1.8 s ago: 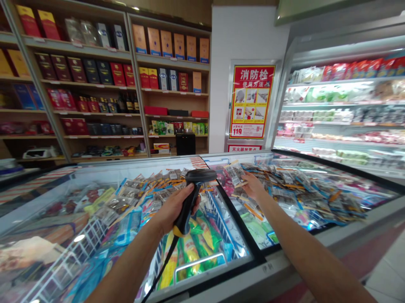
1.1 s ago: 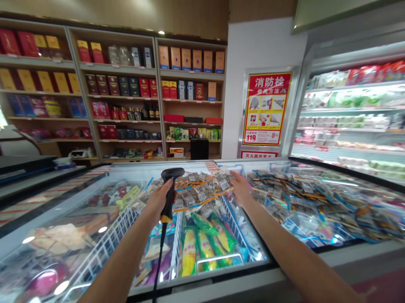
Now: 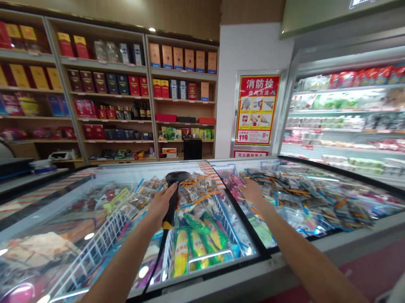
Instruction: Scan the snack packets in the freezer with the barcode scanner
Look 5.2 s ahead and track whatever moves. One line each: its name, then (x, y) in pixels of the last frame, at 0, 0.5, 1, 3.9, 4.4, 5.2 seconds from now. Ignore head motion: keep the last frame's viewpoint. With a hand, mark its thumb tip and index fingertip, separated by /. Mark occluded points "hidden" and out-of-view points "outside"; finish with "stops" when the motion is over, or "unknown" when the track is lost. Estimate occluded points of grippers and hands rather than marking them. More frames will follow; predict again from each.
black and yellow barcode scanner: (174, 190) (199, 192) (201, 189) (176, 193) (191, 188) (207, 190)
clear snack packet with orange trim: hidden (247, 188) (239, 181) hidden hidden hidden
clear snack packet with orange trim: hidden hidden hidden (263, 209) (266, 206) (243, 182)
left hand: (178, 184)/(179, 197) (203, 186)/(203, 198) (204, 184)/(205, 197) (178, 187)/(180, 198) (192, 183)/(194, 192) (209, 185)/(210, 197)
right hand: (240, 186)/(238, 182) (245, 192)/(250, 189) (246, 183)/(247, 180) unknown

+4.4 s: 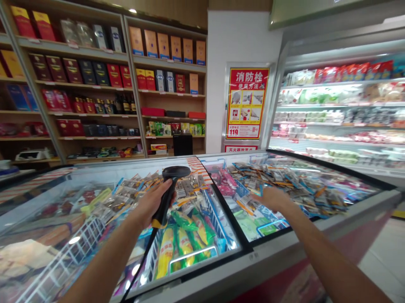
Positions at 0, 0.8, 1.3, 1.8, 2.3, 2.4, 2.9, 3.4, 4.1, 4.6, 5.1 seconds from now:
black and yellow barcode scanner: (171, 186) (189, 187) (192, 189) (173, 184) (125, 194) (119, 194) (131, 190) (182, 180) (196, 185) (187, 183) (189, 186)
clear snack packet with orange trim: (249, 201) (228, 177) (230, 175) (227, 175) (185, 175) (177, 179) hidden hidden hidden hidden hidden
clear snack packet with blue trim: hidden hidden hidden hidden hidden hidden hidden hidden (256, 187) (249, 186) (243, 185)
left hand: (172, 181)/(175, 190) (191, 182)/(192, 195) (193, 184)/(197, 193) (174, 178)/(179, 189) (127, 186)/(134, 199) (122, 187)/(128, 199) (137, 183)/(141, 196) (186, 176)/(187, 188) (200, 178)/(201, 189) (190, 176)/(192, 187) (190, 179)/(192, 189)
right hand: (249, 195)/(262, 199) (231, 182)/(232, 181) (235, 179)/(235, 175) (232, 177)/(232, 173) (192, 178)/(193, 168) (186, 177)/(187, 167) (195, 174)/(194, 167) (262, 183)/(258, 180) (255, 191)/(259, 190) unknown

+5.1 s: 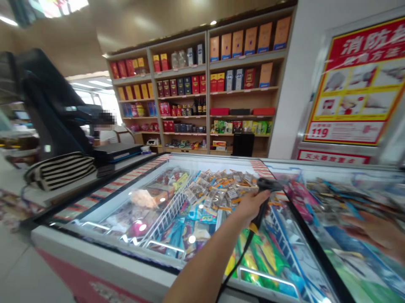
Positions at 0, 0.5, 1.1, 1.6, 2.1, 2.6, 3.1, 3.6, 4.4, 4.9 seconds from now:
black and yellow barcode scanner: (265, 197) (270, 198) (271, 200) (270, 197) (273, 198) (275, 200) (253, 187) (216, 179) (254, 186) (273, 199)
clear snack packet with blue trim: (342, 217) (337, 209) (333, 202) (329, 201) (328, 203) (326, 201) (321, 198) hidden hidden hidden
clear snack packet with orange trim: hidden hidden hidden hidden hidden hidden hidden hidden (369, 218) (342, 214)
left hand: (267, 190)/(267, 202) (272, 192)/(275, 205) (271, 194)/(275, 209) (273, 195)/(272, 209) (277, 200)/(276, 212) (276, 198)/(280, 210) (257, 184)/(257, 194) (220, 175)/(221, 184) (258, 181)/(257, 192) (274, 192)/(275, 208)
right hand: (335, 217)/(337, 214) (339, 209)/(350, 204) (338, 207)/(347, 205) (337, 208)/(341, 202) (333, 208)/(339, 204) (331, 207)/(337, 203) (327, 201)/(329, 195) unknown

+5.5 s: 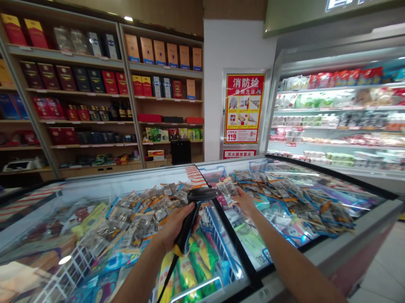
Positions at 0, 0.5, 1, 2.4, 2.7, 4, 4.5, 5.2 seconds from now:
black and yellow barcode scanner: (194, 210) (190, 207) (158, 205) (193, 196) (204, 202) (192, 199) (175, 197) (185, 200)
clear snack packet with orange trim: (227, 190) (228, 190) (210, 192) hidden hidden hidden hidden hidden
clear snack packet with blue trim: hidden hidden hidden (242, 177) (242, 179) (238, 184) (206, 197) hidden
left hand: (194, 204)/(200, 219) (190, 201)/(194, 212) (161, 199)/(166, 205) (195, 189)/(197, 200) (206, 196)/(209, 202) (194, 192)/(197, 202) (179, 190)/(180, 201) (188, 192)/(190, 204)
right hand: (232, 198)/(230, 190) (233, 198)/(230, 190) (214, 191)/(214, 185) (242, 184)/(240, 178) (245, 188)/(249, 183) (239, 191)/(238, 185) (211, 200)/(209, 191) (244, 188)/(242, 182)

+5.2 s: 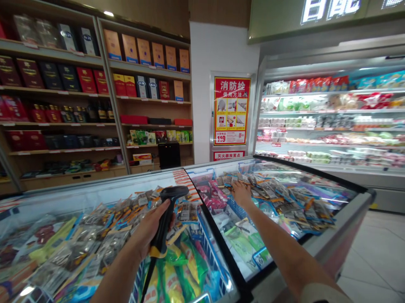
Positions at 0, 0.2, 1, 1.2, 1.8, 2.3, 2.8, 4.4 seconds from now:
black and yellow barcode scanner: (168, 210) (168, 210) (172, 211) (176, 213) (182, 217) (170, 212) (152, 209) (160, 210)
clear snack packet with blue trim: (235, 182) (234, 188) (228, 191) (226, 192) (223, 192) (222, 192) (190, 198) hidden
left hand: (171, 201)/(174, 214) (171, 201)/(174, 214) (175, 202)/(178, 216) (177, 204)/(181, 216) (184, 207)/(188, 223) (173, 202)/(176, 218) (156, 199)/(159, 212) (166, 201)/(166, 215)

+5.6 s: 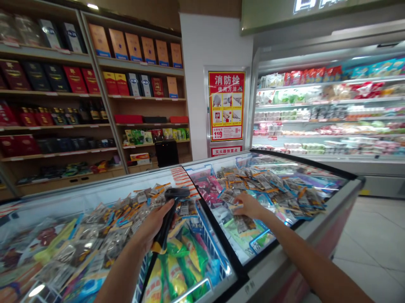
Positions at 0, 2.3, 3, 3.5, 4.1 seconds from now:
clear snack packet with orange trim: (232, 200) (222, 187) (225, 184) stops
left hand: (175, 200)/(176, 216) (172, 199)/(177, 211) (179, 202)/(183, 216) (174, 200)/(182, 207) (175, 198)/(184, 207)
right hand: (233, 211)/(234, 205) (229, 190)/(228, 190) (230, 186)/(228, 183) (227, 189)/(225, 182) (228, 188)/(229, 183)

